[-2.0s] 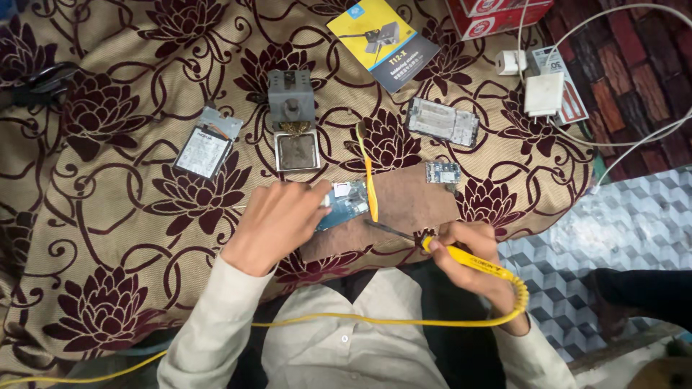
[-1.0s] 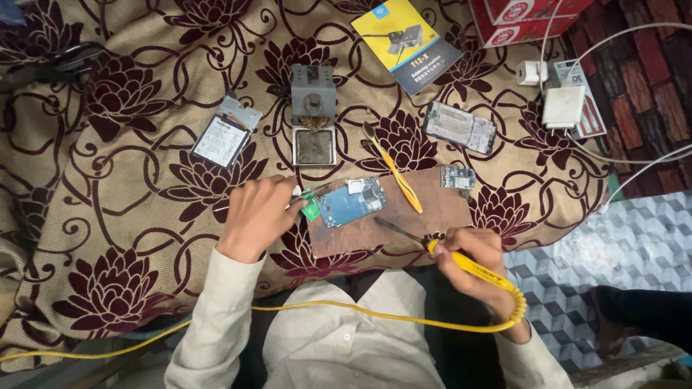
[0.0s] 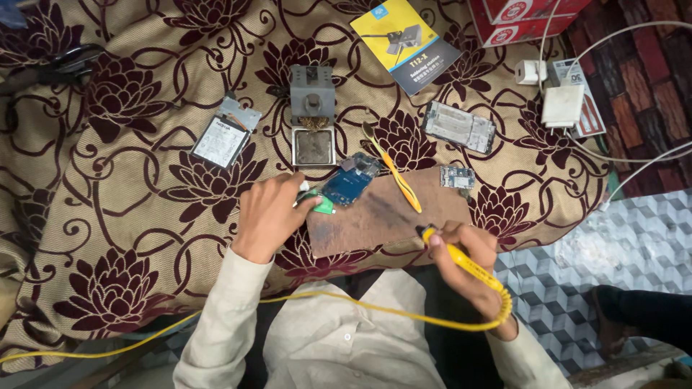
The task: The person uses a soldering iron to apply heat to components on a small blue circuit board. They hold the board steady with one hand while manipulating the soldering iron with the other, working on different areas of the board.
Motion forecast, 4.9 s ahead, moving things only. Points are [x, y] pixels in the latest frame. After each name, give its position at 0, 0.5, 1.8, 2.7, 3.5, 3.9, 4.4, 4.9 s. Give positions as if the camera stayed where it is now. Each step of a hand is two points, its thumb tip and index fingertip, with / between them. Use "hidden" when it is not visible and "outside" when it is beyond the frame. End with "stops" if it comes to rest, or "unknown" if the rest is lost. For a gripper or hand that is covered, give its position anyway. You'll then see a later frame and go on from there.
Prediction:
yellow soldering iron: [448, 249] [422, 239] [444, 227] [464, 247] [482, 247] stops
wide blue circuit board: [350, 180] [348, 179] [361, 159] [382, 144] stops
narrow L-shaped blue circuit board: hidden hidden [370, 189] hidden [371, 228] [376, 228] [369, 218] [369, 222]
small green tube with white cap: [303, 187] [304, 188] [360, 188] [345, 199] hidden hidden hidden hidden
left hand: [317, 200]/[301, 181] [314, 204]/[302, 181] [343, 184]/[344, 182] [339, 211]/[338, 192] [371, 247]/[358, 203] [369, 243]/[362, 217] [353, 245]/[356, 228] [362, 250]/[346, 219]
right hand: [432, 233]/[445, 243] [405, 228]/[416, 233] [430, 214]/[441, 221] [451, 236]/[460, 240] [471, 236]/[479, 242] [471, 236]/[478, 244] [473, 237]/[482, 248] [474, 239]/[484, 248]

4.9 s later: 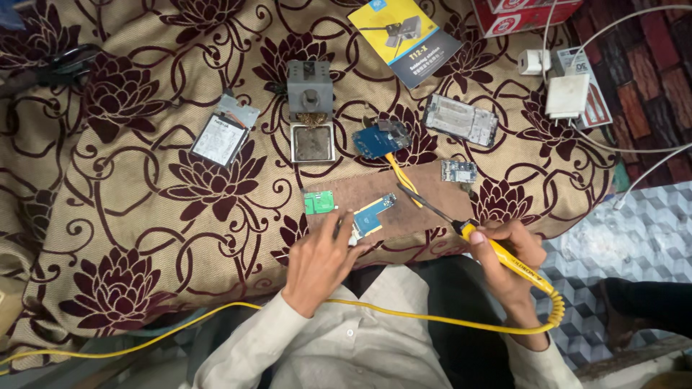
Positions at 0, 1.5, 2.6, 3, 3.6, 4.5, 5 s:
yellow soldering iron: [487, 244] [456, 259] [427, 276] [438, 260] [441, 267] [439, 252] [441, 253]
small green tube with white cap: hidden hidden hidden [388, 231] [393, 260] [402, 269] [403, 261]
left hand: [365, 246]/[347, 215] [343, 238]/[346, 207] [358, 239]/[355, 215] [362, 248]/[364, 237] [364, 262]/[373, 227] [370, 267]/[372, 231] [373, 264]/[372, 248]
right hand: [477, 233]/[487, 242] [443, 248]/[455, 252] [416, 259]/[428, 271] [426, 250]/[436, 258] [429, 255]/[445, 266] [428, 244]/[438, 247] [429, 249]/[438, 249]

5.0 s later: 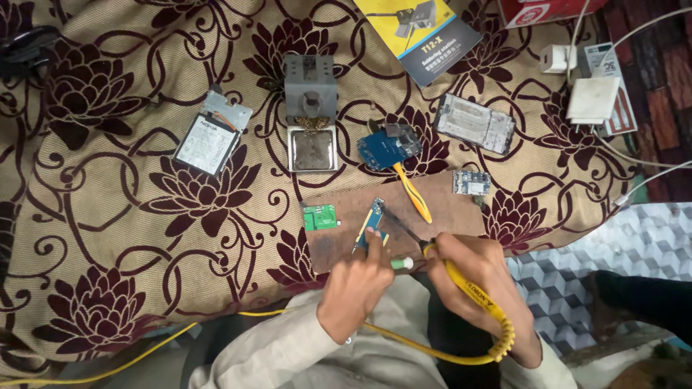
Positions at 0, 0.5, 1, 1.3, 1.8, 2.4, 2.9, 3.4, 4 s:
yellow soldering iron: [446, 266] [427, 289] [431, 286] [430, 290] [438, 275] [422, 286] [471, 259] [471, 258] [439, 286]
left hand: [372, 266]/[371, 249] [369, 267]/[367, 237] [372, 271]/[373, 237] [375, 273]/[375, 236] [370, 270]/[375, 234] [388, 268]/[374, 234] [366, 269]/[366, 248] [356, 270]/[360, 239] [367, 274]/[367, 251]
right hand: [433, 260]/[443, 262] [421, 286]/[426, 283] [422, 284]/[429, 281] [419, 289]/[427, 287] [425, 271]/[439, 269] [422, 297]/[419, 288] [458, 244]/[469, 256] [456, 243]/[470, 257] [429, 272]/[441, 282]

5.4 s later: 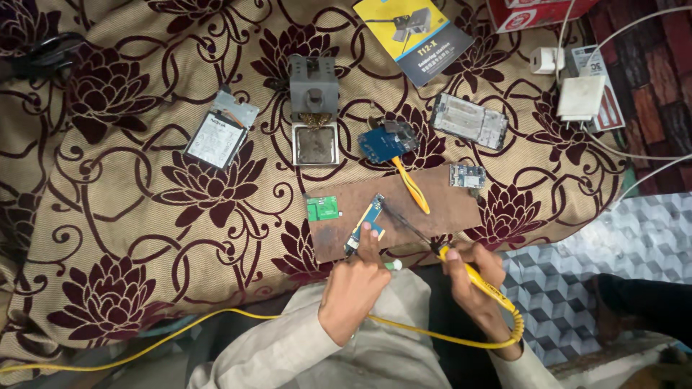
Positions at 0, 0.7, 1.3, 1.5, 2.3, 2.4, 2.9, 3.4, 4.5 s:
yellow soldering iron: [460, 265] [466, 263] [483, 229] [485, 222] [487, 220] [481, 230] [433, 277] [430, 287] [440, 271]
left hand: [364, 268]/[368, 235] [359, 264]/[366, 232] [358, 267]/[364, 233] [358, 269]/[364, 232] [357, 270]/[363, 232] [363, 272]/[366, 236] [367, 271]/[367, 237] [364, 269]/[369, 235] [370, 270]/[367, 253]
right hand: [453, 250]/[461, 262] [456, 248]/[465, 261] [471, 220]/[486, 233] [471, 211]/[488, 224] [472, 210]/[489, 220] [463, 222]/[479, 231] [421, 264]/[434, 270] [420, 276]/[431, 284] [426, 260]/[443, 271]

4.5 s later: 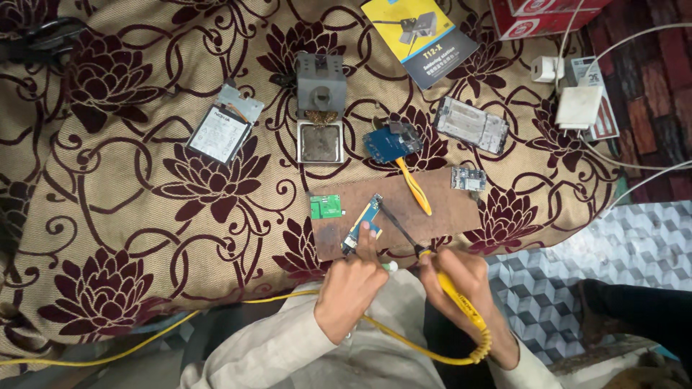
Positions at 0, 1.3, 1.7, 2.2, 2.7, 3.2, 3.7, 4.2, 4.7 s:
yellow soldering iron: [437, 272] [426, 274] [430, 273] [409, 281] [416, 281] [423, 289] [417, 289] [415, 285] [403, 269]
left hand: [366, 270]/[364, 253] [362, 264]/[364, 234] [364, 265]/[365, 238] [372, 266]/[366, 247] [370, 267]/[367, 259] [366, 268]/[365, 253] [360, 267]/[364, 234] [366, 270]/[362, 261] [364, 265]/[369, 253]
right hand: [423, 261]/[440, 273] [415, 269]/[426, 276] [420, 260]/[431, 272] [399, 276]/[410, 286] [409, 269]/[419, 282] [416, 275]/[428, 290] [410, 274]/[420, 288] [405, 272]/[415, 283] [390, 263]/[400, 255]

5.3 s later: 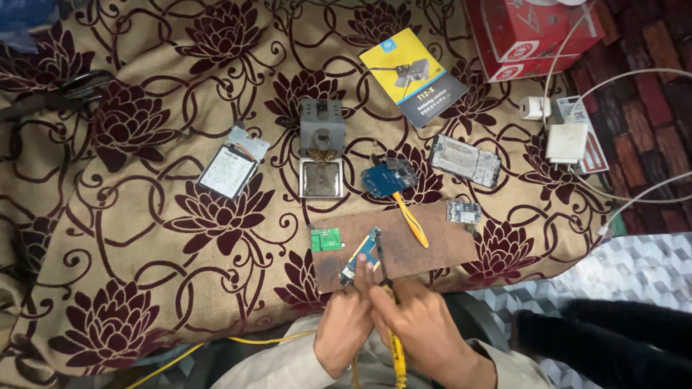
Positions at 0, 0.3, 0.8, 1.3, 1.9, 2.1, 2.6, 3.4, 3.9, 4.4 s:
yellow soldering iron: [390, 317] [391, 317] [384, 321] [387, 321] [391, 319] [393, 321] [391, 321] [418, 304] [436, 281] [426, 294]
narrow L-shaped blue circuit board: [362, 254] [361, 256] [361, 261] [362, 260] [361, 257] [360, 257] [362, 258] [363, 255] [376, 254] [377, 253]
right hand: [380, 314]/[380, 297] [377, 315]/[378, 301] [382, 330]/[374, 314] [377, 328]/[377, 306] [391, 326]/[379, 308] [387, 323]/[381, 307] [384, 326]/[380, 308] [402, 299]/[407, 288] [415, 282]/[431, 276] [408, 290]/[417, 282]

